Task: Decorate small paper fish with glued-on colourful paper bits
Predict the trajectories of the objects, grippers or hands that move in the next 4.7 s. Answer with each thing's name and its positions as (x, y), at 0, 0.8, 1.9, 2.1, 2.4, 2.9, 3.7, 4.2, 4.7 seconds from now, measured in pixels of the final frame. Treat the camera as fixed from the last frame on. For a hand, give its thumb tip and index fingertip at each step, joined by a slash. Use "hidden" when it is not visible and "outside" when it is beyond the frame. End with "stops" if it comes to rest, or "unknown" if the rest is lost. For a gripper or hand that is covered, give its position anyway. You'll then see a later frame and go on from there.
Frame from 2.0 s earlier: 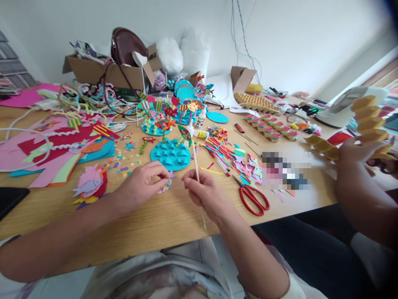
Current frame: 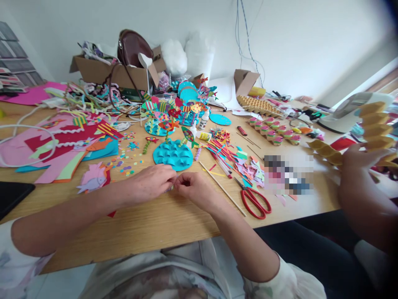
left hand: (170, 181)/(170, 187) (174, 182)/(172, 188) (162, 186)/(165, 191) stops
right hand: (179, 187)/(178, 192) (179, 180)/(180, 184) (177, 183)/(176, 189) (177, 183)/(176, 190) (177, 184)/(175, 189) (177, 183)/(175, 188) (177, 183)/(174, 185) stops

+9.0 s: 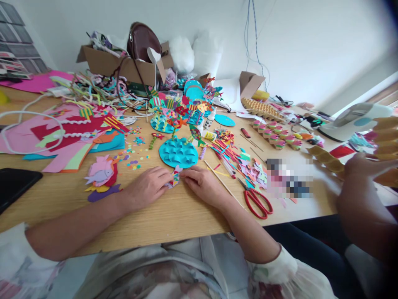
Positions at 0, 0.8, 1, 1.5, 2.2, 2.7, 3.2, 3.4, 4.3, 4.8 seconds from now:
lilac paper fish with colourful dots: (173, 179) (172, 180) (172, 181) (172, 181) (174, 181) (172, 180) (172, 180) (172, 180) (167, 174) (161, 184)
left hand: (168, 186)/(174, 184) (166, 178)/(177, 181) (170, 178)/(178, 183) (173, 177)/(177, 181) (173, 178)/(177, 181) (168, 179)/(175, 183) (169, 178)/(178, 181) (169, 179)/(178, 181) (160, 173)/(169, 178) (148, 186)/(163, 190)
right hand: (186, 178)/(176, 176) (185, 178)/(177, 180) (185, 179)/(176, 180) (186, 178)/(176, 181) (186, 176)/(177, 180) (185, 176)/(177, 179) (186, 175)/(176, 176) (186, 176)/(176, 179) (193, 178)/(187, 178) (179, 178)/(170, 173)

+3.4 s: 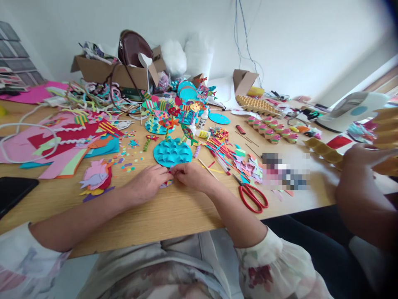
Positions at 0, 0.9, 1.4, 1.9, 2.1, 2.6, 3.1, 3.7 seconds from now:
lilac paper fish with colourful dots: (167, 180) (160, 174) (154, 184) (153, 187) (154, 186) (152, 178) (145, 171) (114, 147)
left hand: (164, 179)/(173, 181) (153, 173)/(162, 178) (141, 186)/(156, 189) (139, 189)/(155, 192) (136, 189)/(153, 191) (142, 172)/(149, 170) (146, 165)/(144, 170) (120, 143)/(116, 147)
right hand: (180, 175)/(170, 179) (187, 177)/(181, 177) (173, 177)/(164, 173) (168, 179)/(163, 180) (171, 180)/(166, 182) (174, 177)/(170, 178) (167, 173)/(166, 173) (167, 180)/(164, 180)

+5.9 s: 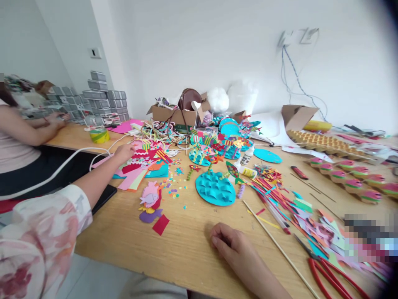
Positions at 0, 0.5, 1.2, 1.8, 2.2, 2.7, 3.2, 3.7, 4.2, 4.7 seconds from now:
right hand: (214, 238)/(215, 246) (214, 237)/(214, 245) (216, 238)/(213, 244) (216, 239)/(212, 243) (210, 204)/(210, 210) (212, 194)/(210, 202) (214, 197)/(209, 202) (215, 196)/(211, 202) (216, 197)/(212, 204) (214, 198)/(213, 204)

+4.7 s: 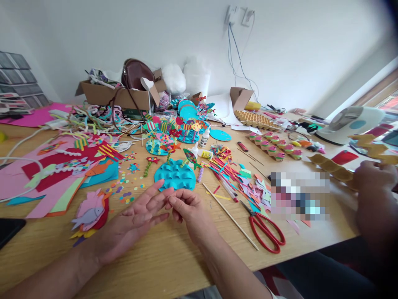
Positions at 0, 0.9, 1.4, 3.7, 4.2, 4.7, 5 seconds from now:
left hand: (150, 211)/(158, 180) (145, 204)/(157, 179) (148, 208)/(163, 190) (162, 247)/(177, 246) (157, 232)/(171, 235) (152, 202)/(163, 201) (148, 196)/(159, 196)
right hand: (168, 196)/(169, 202) (166, 200)/(167, 201) (199, 243)/(195, 248) unknown

